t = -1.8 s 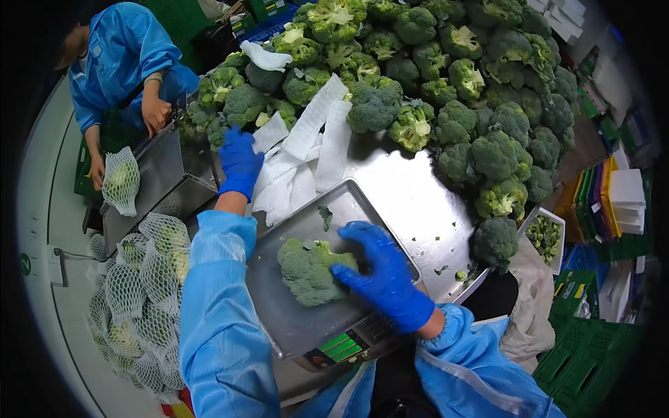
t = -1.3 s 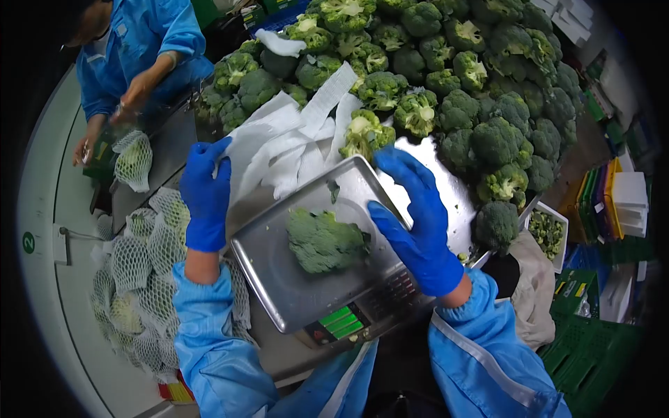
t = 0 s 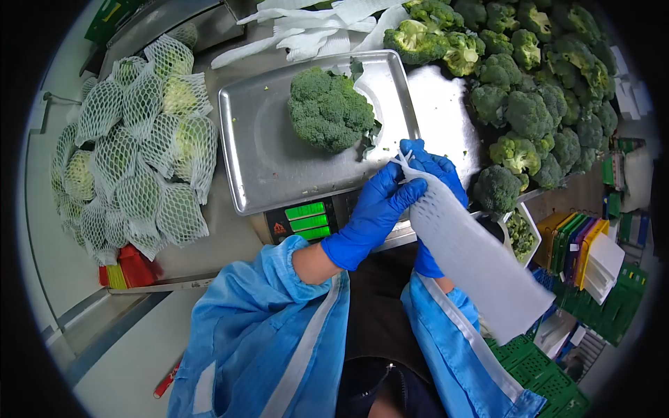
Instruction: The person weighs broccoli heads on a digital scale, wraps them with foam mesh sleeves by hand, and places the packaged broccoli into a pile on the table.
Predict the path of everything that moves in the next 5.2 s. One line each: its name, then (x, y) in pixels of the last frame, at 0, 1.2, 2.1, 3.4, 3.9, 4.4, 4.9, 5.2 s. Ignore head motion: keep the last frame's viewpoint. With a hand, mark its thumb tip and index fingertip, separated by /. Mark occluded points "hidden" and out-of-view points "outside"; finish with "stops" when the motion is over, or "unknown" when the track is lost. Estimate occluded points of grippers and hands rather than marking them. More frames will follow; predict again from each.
broccoli head: (329, 110) (329, 110) (278, 171) outside stops
broccoli head: (416, 42) (416, 42) (416, 42) (431, 32) (336, 93) stops
white foam mesh sleeve: (476, 256) (311, 139) (272, 192) (146, 1) stops
white foam mesh sleeve: (249, 49) (249, 49) (249, 49) (249, 49) (249, 49) (296, 19) (277, 9) (307, 176)
left hand: (421, 186)/(418, 162) (265, 122)/(290, 117) (272, 160)/(297, 148) (251, 0)/outside outside (276, 32)/(288, 24) (257, 14)/(262, 0) (339, 138)/(351, 122)
right hand: (405, 172)/(414, 152) (361, 110)/(368, 76) (356, 154)/(312, 156) (441, 43)/(450, 41) (346, 126)/(366, 111) (420, 175)/(432, 145) (434, 146)/(442, 117) (363, 101)/(372, 65)

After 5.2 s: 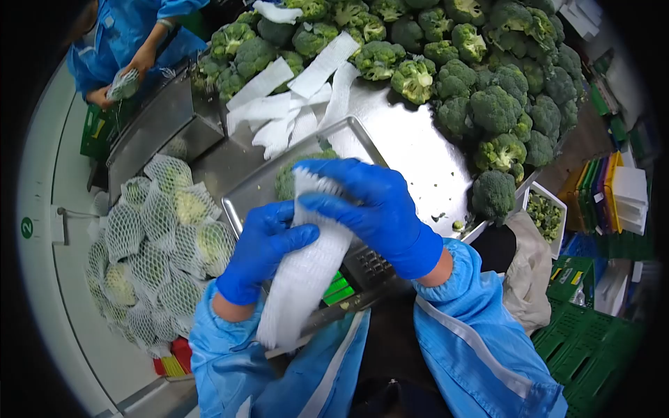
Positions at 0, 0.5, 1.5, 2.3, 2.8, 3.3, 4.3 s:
broccoli head: (301, 176) (301, 176) (304, 191) (303, 276) (215, 170) (130, 122) (150, 93)
broccoli head: (414, 79) (414, 79) (414, 79) (414, 79) (414, 79) (410, 78) (329, 202)
white foam mesh sleeve: (305, 261) (453, 278) (311, 216) (304, 285) (220, 171) (126, 127) (151, 93)
white foam mesh sleeve: (259, 110) (259, 110) (259, 110) (259, 110) (259, 110) (259, 110) (228, 90)
left hand: (314, 232)/(321, 213) (409, 252)/(399, 231) (264, 214)/(280, 201) (287, 264)/(312, 255) (199, 199)/(208, 185) (129, 148)/(123, 142) (218, 109)/(217, 94)
right hand: (317, 203)/(315, 169) (432, 216)/(427, 209) (344, 189)/(337, 162) (351, 246)/(329, 249) (255, 177)/(258, 138) (417, 82)/(416, 57) (350, 185)/(353, 172)

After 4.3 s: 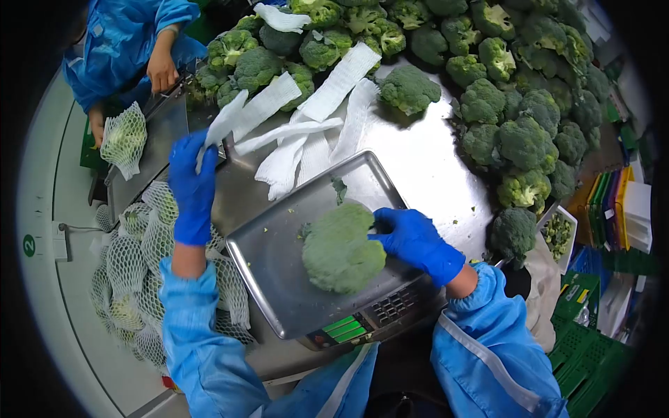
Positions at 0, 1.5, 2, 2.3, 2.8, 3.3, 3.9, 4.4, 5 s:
broccoli head: (343, 248) (391, 221) (391, 221) (361, 293) (382, 352) (330, 304) (139, 165) (133, 139) (132, 132)
broccoli head: (409, 91) (409, 91) (409, 91) (409, 91) (409, 91) (409, 91) (409, 91) (392, 79) (325, 223)
white foam mesh sleeve: (224, 120) (389, 368) (406, 285) (376, 371) (386, 371) (331, 325) (134, 161) (133, 137) (132, 132)
white foam mesh sleeve: (266, 104) (266, 104) (266, 104) (266, 104) (266, 104) (266, 104) (266, 104) (266, 104) (256, 87)
left hand: (213, 149)/(209, 130) (349, 292)/(369, 290) (351, 260)/(340, 244) (300, 285)/(329, 258) (340, 302)/(372, 278) (261, 290)/(285, 264) (134, 188)/(142, 173) (131, 149)/(110, 157) (269, 113)/(260, 106)
right hand: (368, 239)/(370, 220) (425, 335)/(403, 325) (444, 249)/(450, 218) (419, 333)/(424, 294) (445, 310)/(407, 307) (389, 285)/(343, 284) (328, 166)/(315, 141) (393, 95)/(404, 56) (344, 254)/(317, 198)

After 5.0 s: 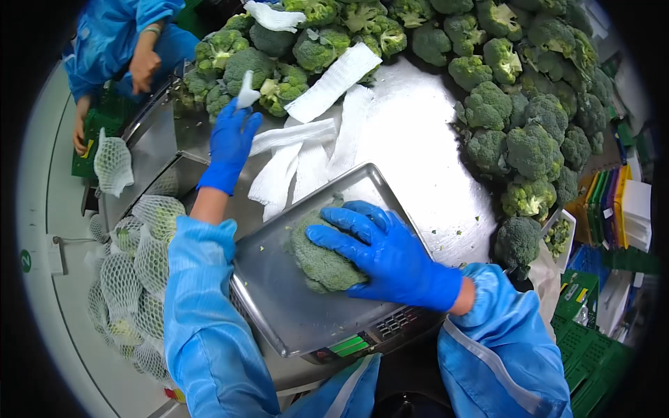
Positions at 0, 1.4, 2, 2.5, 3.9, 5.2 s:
broccoli head: (326, 251) (330, 276) (330, 276) (330, 276) (248, 249) (112, 153)
white foam mesh sleeve: (247, 92) (509, 340) (372, 365) (334, 278) (246, 245) (112, 153)
white foam mesh sleeve: (293, 136) (293, 136) (293, 136) (293, 136) hidden (279, 149)
left hand: (261, 121)/(251, 114) (420, 341)/(420, 323) (343, 335)/(348, 316) (256, 251)/(275, 236) (222, 272)/(223, 243) (266, 169)/(259, 146)
right hand: (347, 282)/(318, 228) (460, 298)/(443, 284) (427, 323)/(398, 316) (386, 253)/(378, 239) (314, 301)/(313, 228) (527, 195)/(564, 159)

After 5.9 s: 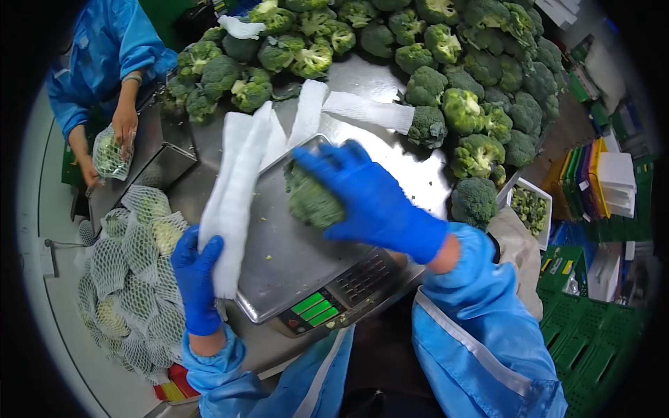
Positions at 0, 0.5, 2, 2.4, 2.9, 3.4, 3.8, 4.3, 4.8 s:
broccoli head: (316, 190) (297, 186) (297, 186) (296, 297) (285, 289) (170, 197) (105, 144) (113, 135) (113, 135)
broccoli head: (426, 125) (426, 125) (426, 125) (426, 125) (426, 125) (426, 125) (426, 125) (426, 125) (411, 125)
white foam mesh sleeve: (234, 199) (316, 248) (311, 200) (289, 304) (290, 291) (171, 188) (105, 144) (113, 135) (113, 135)
white foam mesh sleeve: (307, 112) (307, 112) (307, 112) (307, 112) (307, 112) (307, 112) (307, 112) (307, 112) (248, 96)
left hand: (218, 242)/(211, 229) (288, 283)/(283, 264) (266, 196)/(263, 189) (261, 266)/(286, 254) (249, 271)/(260, 256) (149, 217)/(161, 198) (105, 156)/(102, 151) (249, 112)/(244, 97) (244, 112)/(241, 99)
right hand: (334, 220)/(311, 149) (340, 189)/(344, 153) (342, 180)/(338, 159) (317, 269)/(295, 268) (325, 250)/(294, 259) (252, 205)/(242, 157) (421, 123)/(420, 108) (419, 145)/(432, 100) (412, 142)/(429, 99)

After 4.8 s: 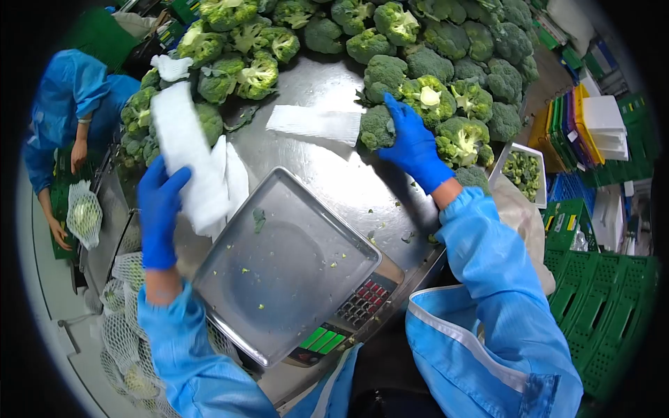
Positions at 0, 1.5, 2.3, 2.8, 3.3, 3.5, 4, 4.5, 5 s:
broccoli head: (378, 126) (276, 281) (283, 247) (289, 364) (145, 308) (163, 263) stops
broccoli head: (471, 181) (471, 181) (471, 181) (471, 181) (471, 181) (471, 181) (457, 190) (282, 278) (278, 312)
white foam mesh sleeve: (188, 152) (458, 282) (306, 240) (290, 358) (144, 305) (164, 262) stops
white foam mesh sleeve: (212, 192) (212, 192) (212, 192) (212, 192) (212, 192) (212, 192) (218, 170) (141, 218) (344, 328)
left hand: (187, 174)/(182, 157) (330, 324)/(334, 314) (253, 256)/(251, 243) (251, 340)/(271, 323) (136, 321)/(138, 300) (125, 290)/(124, 279) (221, 203)/(211, 185) (148, 264)/(154, 254) (328, 365)/(339, 345)
right hand: (383, 148)/(392, 95) (384, 293)/(365, 289) (322, 219)/(312, 198) (300, 340)/(287, 332) (351, 289)/(339, 278) (449, 204)/(459, 167) (458, 210)/(470, 167) (300, 295)/(271, 226) (344, 301)/(341, 242)

